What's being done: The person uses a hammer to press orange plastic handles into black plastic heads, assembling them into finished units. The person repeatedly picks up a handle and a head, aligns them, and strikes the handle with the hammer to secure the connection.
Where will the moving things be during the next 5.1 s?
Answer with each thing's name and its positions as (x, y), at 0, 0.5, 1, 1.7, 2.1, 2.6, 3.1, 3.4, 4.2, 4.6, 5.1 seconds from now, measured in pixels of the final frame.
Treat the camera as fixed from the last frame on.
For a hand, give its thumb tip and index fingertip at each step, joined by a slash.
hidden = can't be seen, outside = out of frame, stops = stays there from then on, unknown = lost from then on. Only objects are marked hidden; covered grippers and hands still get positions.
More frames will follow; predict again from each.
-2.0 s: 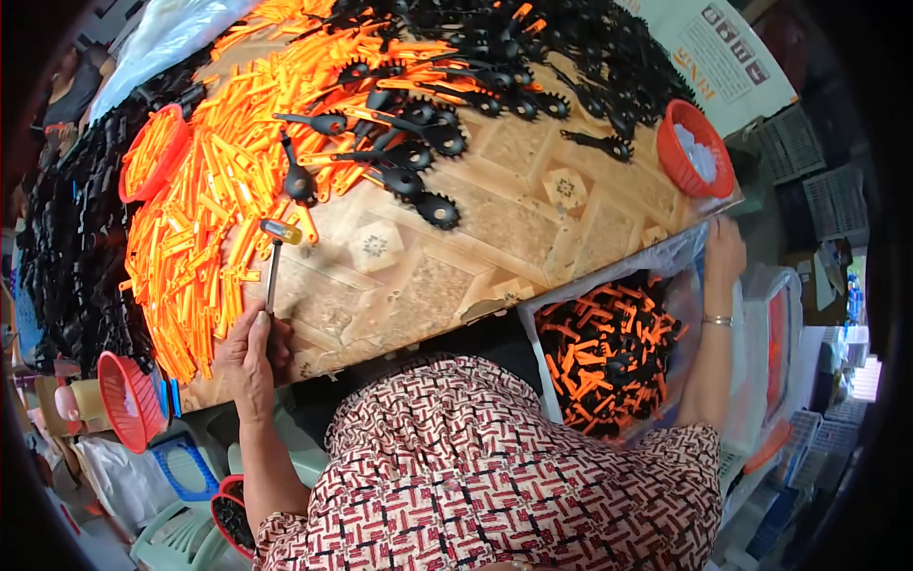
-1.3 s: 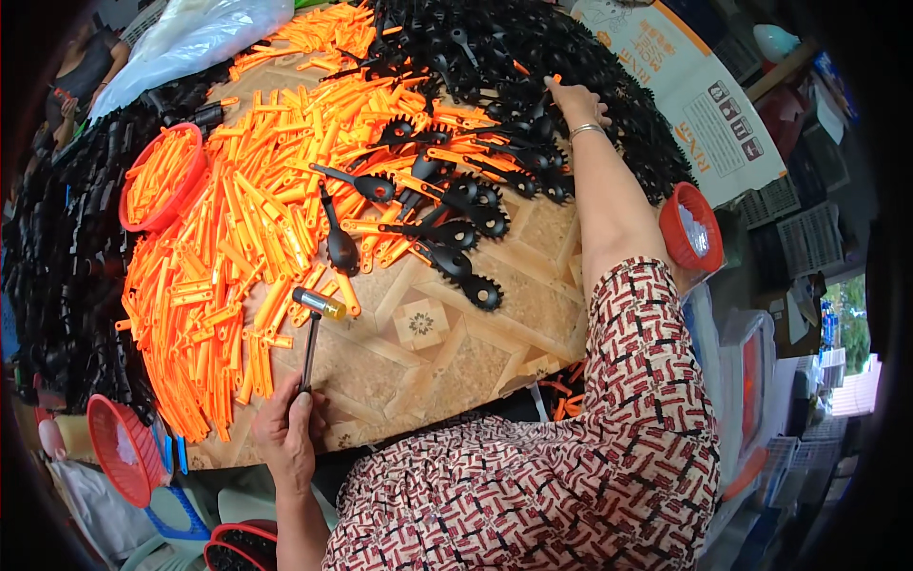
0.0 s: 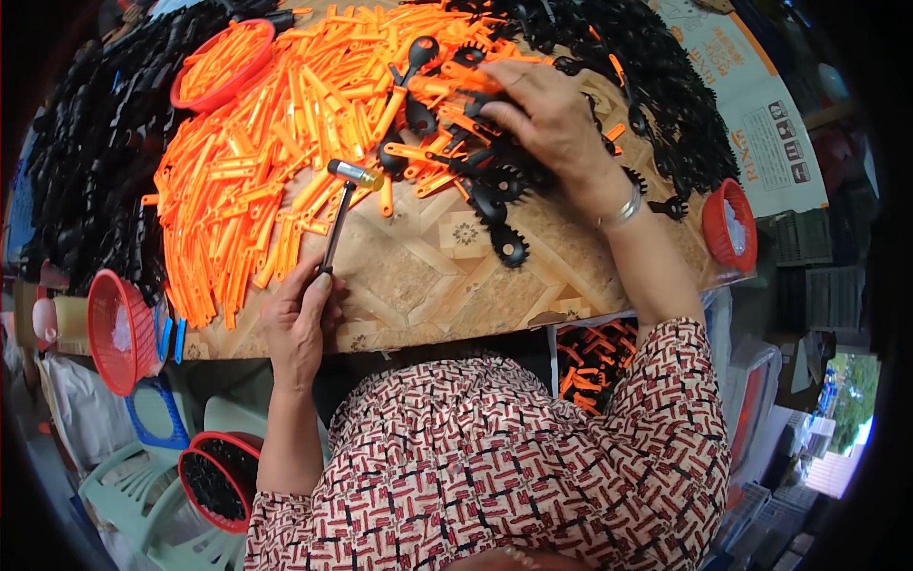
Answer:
small mallet with yellow tip: (344, 204) (305, 196) (251, 220) (382, 174) (352, 192) (396, 244) (475, 232) (477, 236) (424, 306) (440, 334) (276, 230)
black pasta server with orange handle: hidden hidden hidden (513, 243) (477, 323) (468, 323) (474, 336) (473, 337) (474, 331) (473, 331) hidden
orange handle cover: hidden hidden hidden hidden (359, 252) (388, 281) (456, 315) (456, 311) (458, 294) (456, 293) hidden
left hand: (322, 277)/(325, 253) (303, 276)/(302, 245) (302, 267)/(296, 241) (379, 219)/(372, 196) (338, 252)/(331, 231) (369, 298)/(367, 281) (454, 296)/(446, 287) (456, 292)/(451, 281) (394, 362)/(402, 322) (403, 368)/(414, 338) (303, 280)/(293, 256)
right hand: (488, 117)/(486, 67) (503, 163)/(486, 151) (414, 117)/(393, 97) (518, 244)/(502, 218) (480, 336)/(469, 300) (471, 334)/(461, 300) (472, 333)/(461, 303) (471, 331)/(460, 306) (472, 322)/(477, 309) (472, 324)/(481, 310) (623, 325)/(632, 311)

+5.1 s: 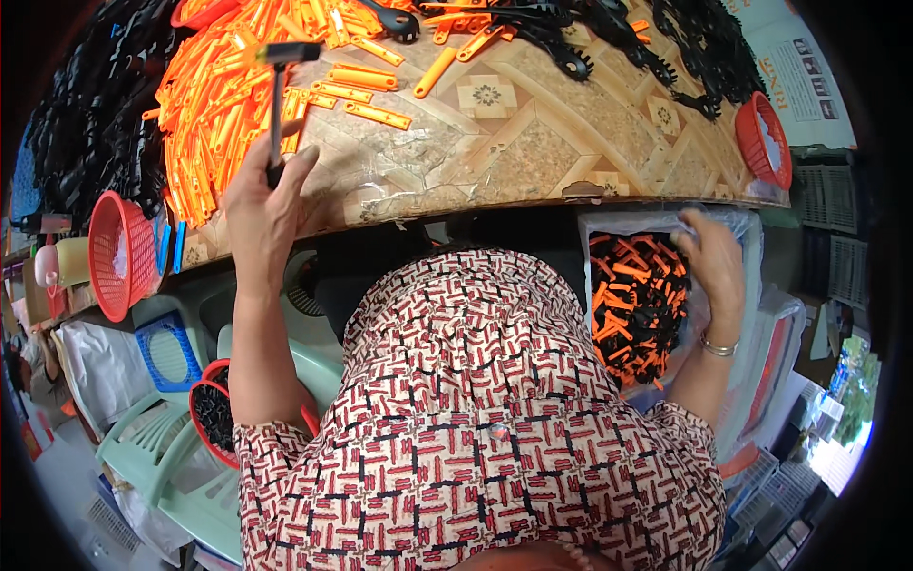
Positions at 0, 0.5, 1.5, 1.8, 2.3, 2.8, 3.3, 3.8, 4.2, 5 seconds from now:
small mallet with yellow tip: (277, 100) (368, 73) (353, 86) (502, 122) (509, 133) (435, 98) (425, 170) (304, 130) (326, 57) (361, 39)
black pasta server with orange handle: (521, 13) (497, 8) (521, 173) (513, 216) (508, 215) (504, 211) (503, 217) (618, 272) hidden hidden
black pasta server with orange handle: hidden hidden hidden hidden hidden hidden hidden hidden (552, 34) (546, 189)
orange handle cover: (378, 116) (377, 114) (413, 133) (499, 194) (493, 192) (480, 174) (486, 186) (588, 263) hidden hidden
left hand: (304, 150)/(296, 133) (367, 119)/(356, 106) (389, 123)/(381, 118) (490, 177)/(482, 171) (490, 175)/(477, 167) (427, 160)/(427, 139) (396, 216)/(412, 174) (301, 181)/(296, 148) (338, 98)/(332, 92) (370, 67)/(362, 57)
right hand: (679, 232)/(687, 217) (519, 10)/(517, 4) (536, 180)/(527, 175) (518, 217)/(507, 223) (514, 211)/(501, 222) (500, 201)/(492, 239) (497, 204)/(489, 238) (624, 271)/(630, 270) (552, 52)/(556, 47) (549, 214)/(558, 184)

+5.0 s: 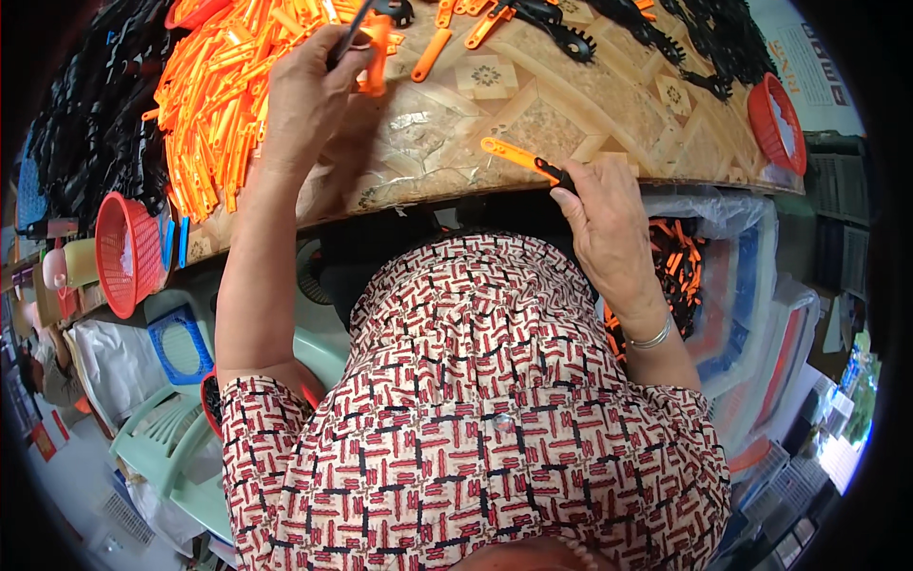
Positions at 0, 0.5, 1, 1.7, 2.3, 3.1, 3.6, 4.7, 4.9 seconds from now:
small mallet with yellow tip: (357, 26) (438, 32) (446, 47) (538, 143) (531, 112) (477, 168) (324, 78) (438, 34) (421, 34)
black pasta server with orange handle: (553, 173) (527, 196) (514, 187) (521, 196) (520, 196) (520, 199) (657, 250) hidden hidden
black pasta server with orange handle: hidden hidden hidden hidden hidden hidden hidden (531, 1) (564, 63)
orange handle cover: (377, 60) hidden hidden (502, 172) (500, 161) (498, 154) (630, 238) hidden hidden
left hand: (367, 53)/(358, 44) (436, 67)/(407, 59) (420, 73)/(405, 56) (494, 153)/(503, 126) (489, 130)/(488, 102) (406, 204)/(448, 172) (318, 130)/(320, 110) (411, 57)/(400, 43) (403, 60)/(387, 56)
right hand: (557, 198)/(565, 167) (524, 208)/(526, 230) (511, 201)/(515, 229) (512, 199)/(517, 226) (515, 186)/(511, 218) (515, 186)/(510, 216) (664, 247)/(677, 250) (532, 14)/(525, 5) (569, 72)/(554, 37)

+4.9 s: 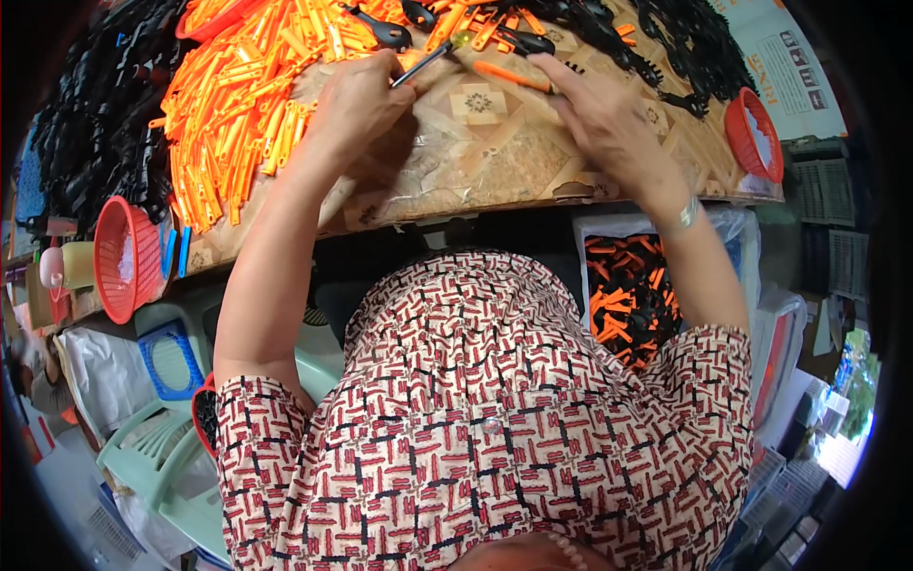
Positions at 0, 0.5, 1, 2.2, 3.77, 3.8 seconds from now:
small mallet with yellow tip: (424, 61) (519, 135) (520, 149) (460, 170) (380, 63) (381, 60)
black pasta server with orange handle: (553, 91) (517, 212) (519, 216) (514, 220) hidden hidden
left hand: (407, 85)/(391, 80) (509, 173)/(504, 155) (506, 178)/(498, 157) (419, 212)/(435, 177) (369, 91)/(358, 81) (369, 89)/(358, 79)
right hand: (557, 100)/(545, 68) (519, 216)/(512, 186) (518, 198)/(509, 184) (511, 202)/(521, 195) (579, 43)/(584, 44) (587, 54)/(591, 58)

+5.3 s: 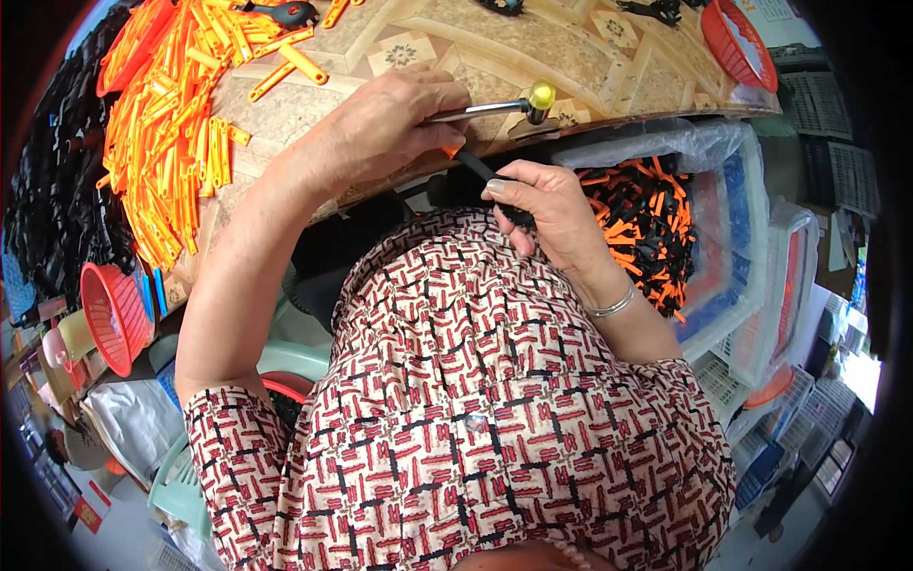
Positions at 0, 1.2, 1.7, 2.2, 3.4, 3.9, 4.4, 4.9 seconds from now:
small mallet with yellow tip: (488, 110) (406, 176) (412, 143) (224, 90) (447, 107) (469, 113) (478, 110) (484, 96)
black utensil with orange handle: (474, 164) (482, 173) (503, 175) hidden hidden hidden hidden hidden
black pasta server with orange handle: outside outside outside outside (478, 157) stops
orange handle cover: (448, 144) (442, 127) (469, 148) hidden hidden hidden hidden hidden
orange handle cover: (304, 63) (304, 63) (304, 63) (304, 63) (427, 139) (444, 141) (440, 137) (456, 138)
left hand: (455, 140)/(455, 121) (374, 221)/(371, 161) (382, 194)/(389, 147) (263, 111)/(260, 94) (397, 138)/(394, 124) (424, 136)/(420, 126) (432, 125)/(423, 109) (445, 108)/(442, 89)
right hand: (492, 184)/(487, 198) (496, 191)/(496, 216) (523, 195)/(520, 213) (585, 18)/(584, 10) (484, 161)/(482, 177) (479, 161)/(471, 179) (483, 173)/(463, 181) (489, 159)/(470, 178)

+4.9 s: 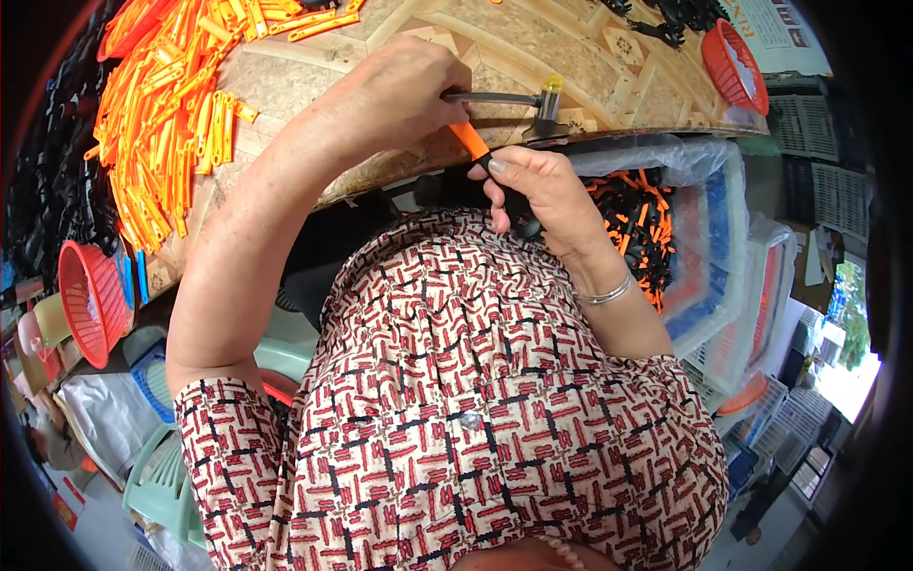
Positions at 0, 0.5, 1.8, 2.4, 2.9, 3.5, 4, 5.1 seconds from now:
small mallet with yellow tip: (496, 98) (464, 18) (445, 154) (274, 58) outside outside (279, 97) (477, 106)
black pasta server with orange handle: hidden hidden hidden hidden hidden (480, 21) (519, 42) (467, 171)
orange handle cover: (466, 137) (465, 122) (454, 121) hidden hidden hidden hidden hidden
orange handle cover: hidden hidden (321, 22) (321, 22) (321, 22) (321, 22) (321, 22) (436, 147)
black plastic spoon head: outside outside outside outside outside (352, 18) (315, 65) (315, 65)
left hand: (458, 106)/(456, 88) (436, 52)/(452, 52) (375, 193)/(407, 156) (285, 116)/(289, 90) (341, 2)/outside (336, 24)/(349, 6) (287, 120)/(284, 106) (423, 127)/(417, 115)
right hand: (494, 160)/(473, 177) (488, 151)/(485, 183) (480, 163)/(476, 187) (572, 1)/outside outside (445, 66)/(447, 38) (516, 52)/(507, 73) (467, 173)/(456, 191)

